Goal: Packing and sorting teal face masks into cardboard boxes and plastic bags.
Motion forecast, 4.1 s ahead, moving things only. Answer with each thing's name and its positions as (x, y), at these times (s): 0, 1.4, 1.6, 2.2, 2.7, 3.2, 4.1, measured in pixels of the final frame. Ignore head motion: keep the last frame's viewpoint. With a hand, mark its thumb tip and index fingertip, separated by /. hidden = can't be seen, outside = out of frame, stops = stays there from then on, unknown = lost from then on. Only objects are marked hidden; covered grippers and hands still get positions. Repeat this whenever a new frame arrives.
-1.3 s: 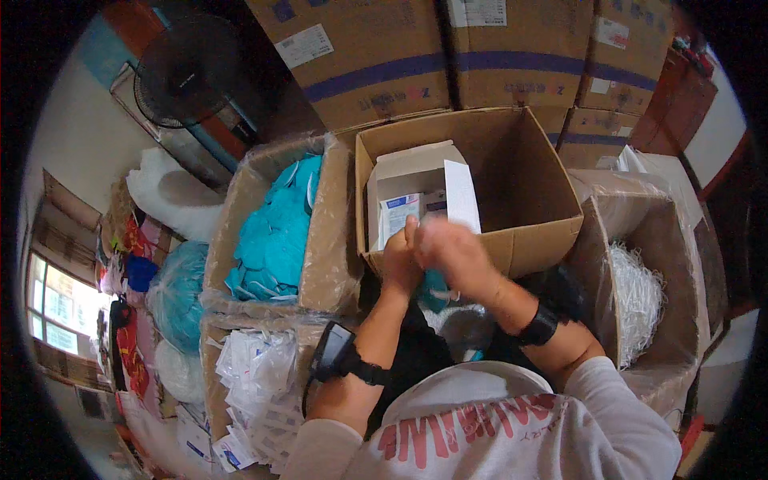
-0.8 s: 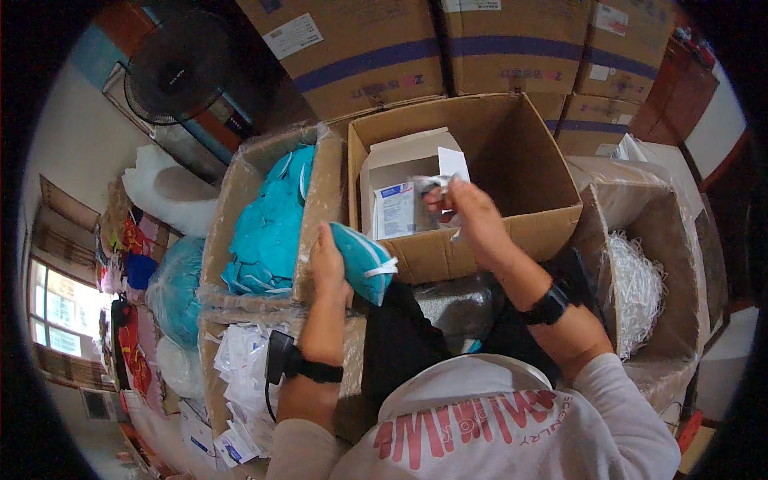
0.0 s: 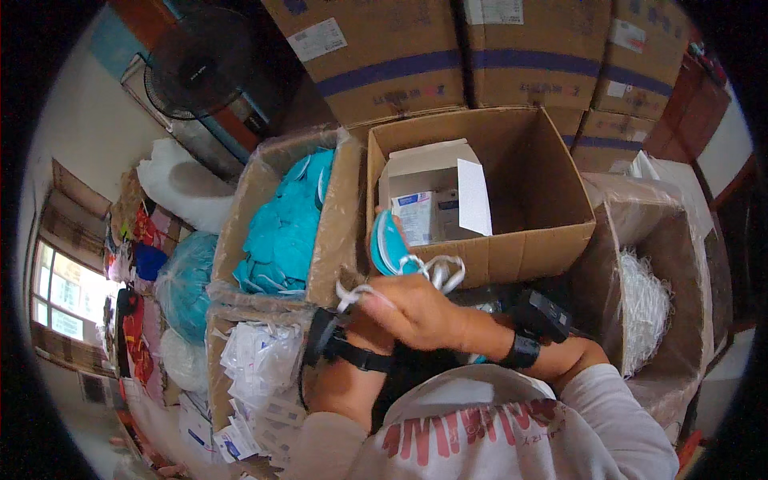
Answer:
white plastic mask packet: (413, 217) (422, 230) (421, 233) (423, 227) (419, 225) (424, 228) (413, 211)
left hand: (369, 228)/(396, 226) (401, 259)/(400, 245) (403, 259)/(388, 240) (395, 251)/(375, 233) (398, 251)/(376, 233) (399, 252)/(377, 232) (395, 249)/(383, 234)
right hand: (368, 304)/(376, 308) (424, 242)/(429, 241) (424, 239)/(434, 238) (424, 227)/(437, 230) (417, 228)/(429, 229) (423, 229)/(438, 231) (419, 204)/(426, 201)

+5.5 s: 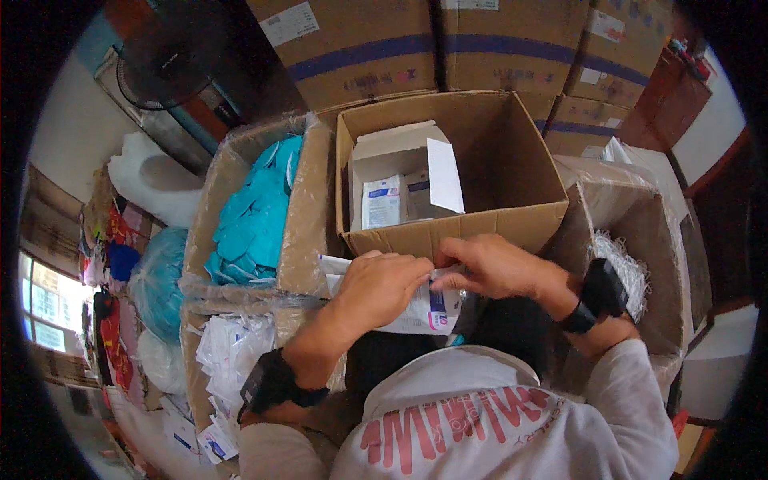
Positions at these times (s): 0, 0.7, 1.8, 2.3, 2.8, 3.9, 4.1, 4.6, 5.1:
white plastic mask packet: (414, 308) (407, 343) (410, 266) (403, 263) (395, 276) (394, 298) (386, 304) (257, 309) (264, 348)
teal face masks: hidden hidden (417, 265) (410, 249) (406, 257) (461, 320) (454, 329) (522, 149) (516, 187)
left hand: (425, 279)/(423, 275) (423, 297)/(423, 301) (374, 230)/(376, 227) (378, 235)/(381, 231) (367, 250)/(372, 245) (380, 274)/(383, 267) (375, 265)/(377, 257) (223, 302)/(212, 294) (286, 372)/(285, 377)
right hand: (441, 288)/(443, 264) (434, 305)/(442, 296) (472, 280)/(473, 265) (429, 271)/(427, 253) (417, 277)/(417, 263) (420, 288)/(417, 276) (416, 289)/(417, 282) (547, 168)/(536, 178) (540, 188)/(527, 190)

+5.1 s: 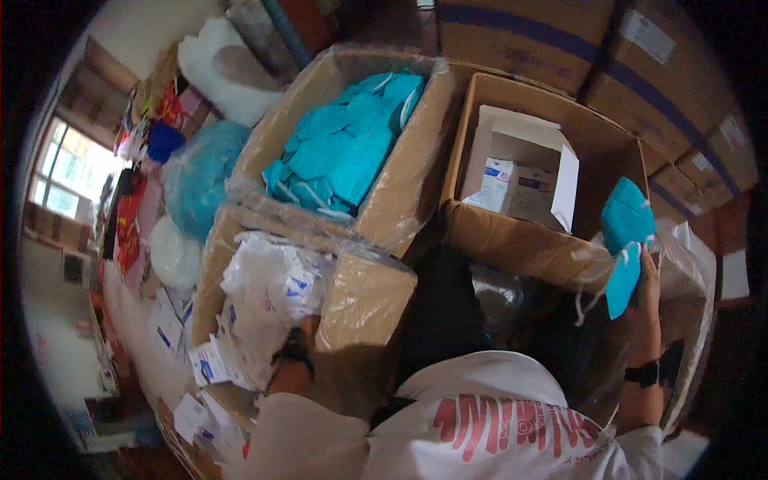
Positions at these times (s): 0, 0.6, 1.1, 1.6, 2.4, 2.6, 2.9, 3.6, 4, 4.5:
teal face masks: (626, 234) (581, 256) (499, 227) (541, 276) (533, 286) (535, 292) (536, 293) (521, 319) (511, 313) (502, 299)
left hand: (308, 315)/(303, 319) (296, 286)/(287, 288) (491, 225)/(484, 214) (514, 255)/(519, 253) (525, 285)/(522, 265) (529, 288)/(528, 271) (533, 290)/(534, 277) (520, 301)/(513, 288) (538, 262)/(526, 256) (526, 241)/(506, 247)
right hand: (646, 247)/(633, 241) (607, 250)/(590, 255) (652, 270)/(634, 262) (575, 280)/(564, 267) (558, 301)/(554, 293) (559, 301)/(556, 284) (557, 300)/(554, 283) (545, 313)/(545, 302) (523, 296)/(529, 292) (536, 310)/(527, 304)

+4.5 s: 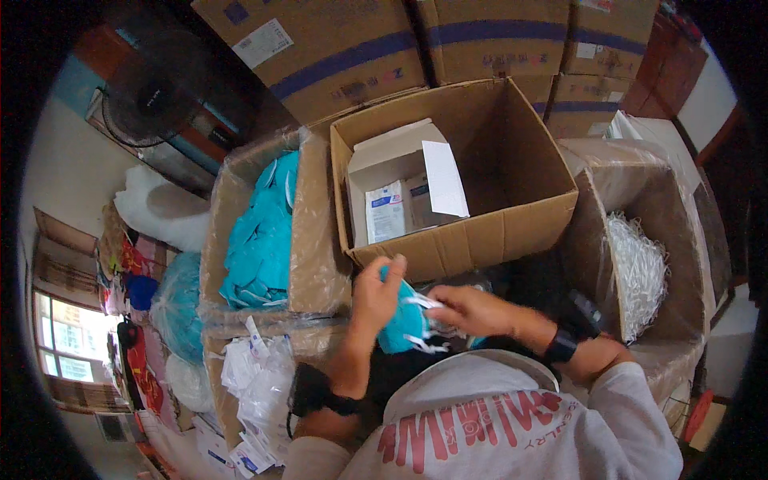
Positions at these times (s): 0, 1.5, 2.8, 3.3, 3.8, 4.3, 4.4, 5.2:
teal face masks: (402, 318) (439, 396) (315, 259) (276, 266) (299, 314) (404, 347) (400, 337) (413, 369)
white elastic straps: hidden hidden (382, 288) (361, 284) (369, 319) (411, 329) (411, 340) (431, 354)
left hand: (400, 259)/(394, 270) (458, 404)/(462, 398) (269, 185)/(285, 198) (227, 214)/(240, 218) (303, 272)/(300, 264) (398, 313)/(406, 304) (413, 332)/(408, 326) (437, 360)/(430, 348)
right hand: (432, 315)/(431, 311) (498, 391)/(506, 390) (418, 287)/(397, 327) (428, 297)/(425, 320) (433, 319)/(441, 331) (415, 328)/(416, 320) (431, 342)/(431, 334) (535, 314)/(533, 328)

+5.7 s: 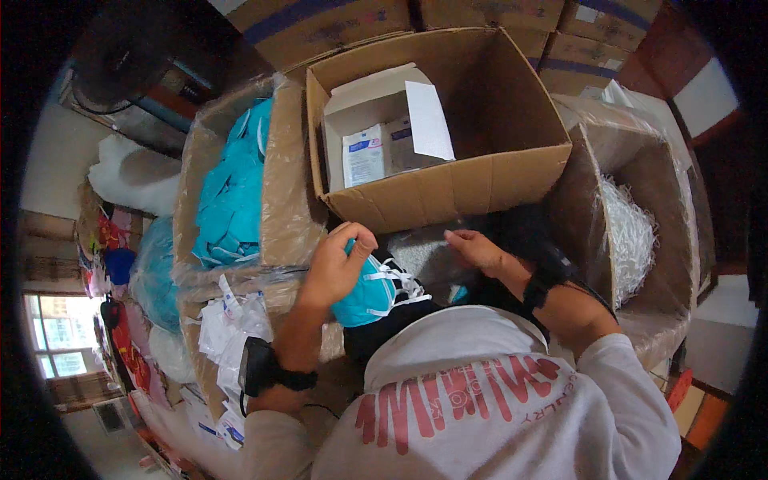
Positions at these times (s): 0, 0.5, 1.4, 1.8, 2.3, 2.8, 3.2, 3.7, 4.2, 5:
teal face masks: (364, 293) (365, 287) (356, 215) (362, 213) (365, 241) (206, 206) hidden hidden hidden hidden
white elastic straps: (401, 284) (394, 282) (400, 240) (365, 189) (393, 211) (642, 201) hidden hidden hidden hidden
left hand: (374, 236)/(370, 245) (357, 216)/(364, 239) (294, 162)/(328, 172) (318, 172)/(349, 185) (310, 210)/(334, 217) (177, 222)/(191, 229) (220, 168)/(224, 165) (393, 161)/(384, 142) (385, 152)/(376, 134) (329, 111)/(325, 108)
right hand: (446, 236)/(444, 246) (398, 255)/(394, 256) (384, 185)/(365, 213) (371, 200)/(358, 190) (398, 231)/(406, 257) (651, 194)/(641, 212) (658, 213)/(664, 216) (543, 196)/(541, 189) (540, 212)/(537, 208) (432, 144)/(430, 100)

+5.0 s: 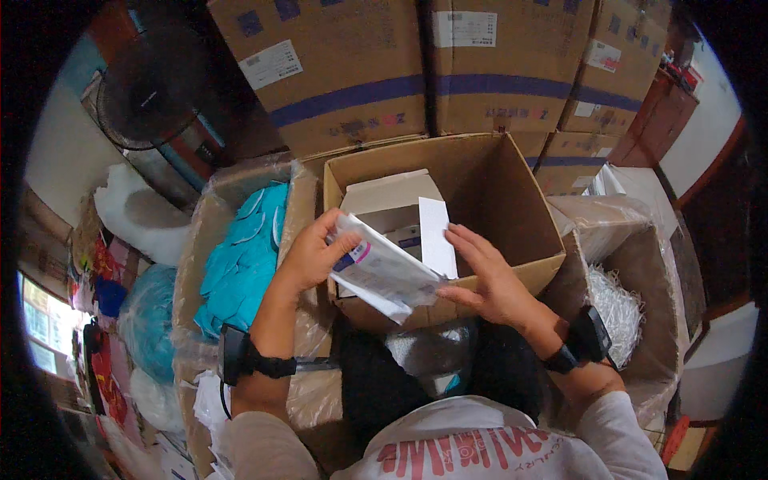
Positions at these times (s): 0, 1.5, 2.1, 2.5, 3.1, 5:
white plastic mask packet: (384, 270) (412, 401) (387, 378) (396, 367) (391, 379) (257, 416)
teal face masks: hidden hidden (370, 347) (404, 361) (406, 365) (427, 294)
left hand: (358, 238)/(353, 231) (424, 373)/(417, 369) (346, 309)/(351, 310) (369, 308)/(366, 304) (376, 329)/(377, 326) (269, 448)/(269, 450)
right hand: (449, 282)/(451, 240) (438, 379)/(446, 367) (429, 410)/(438, 398) (451, 376)/(461, 349) (413, 371)/(408, 353) (460, 279)/(448, 270)

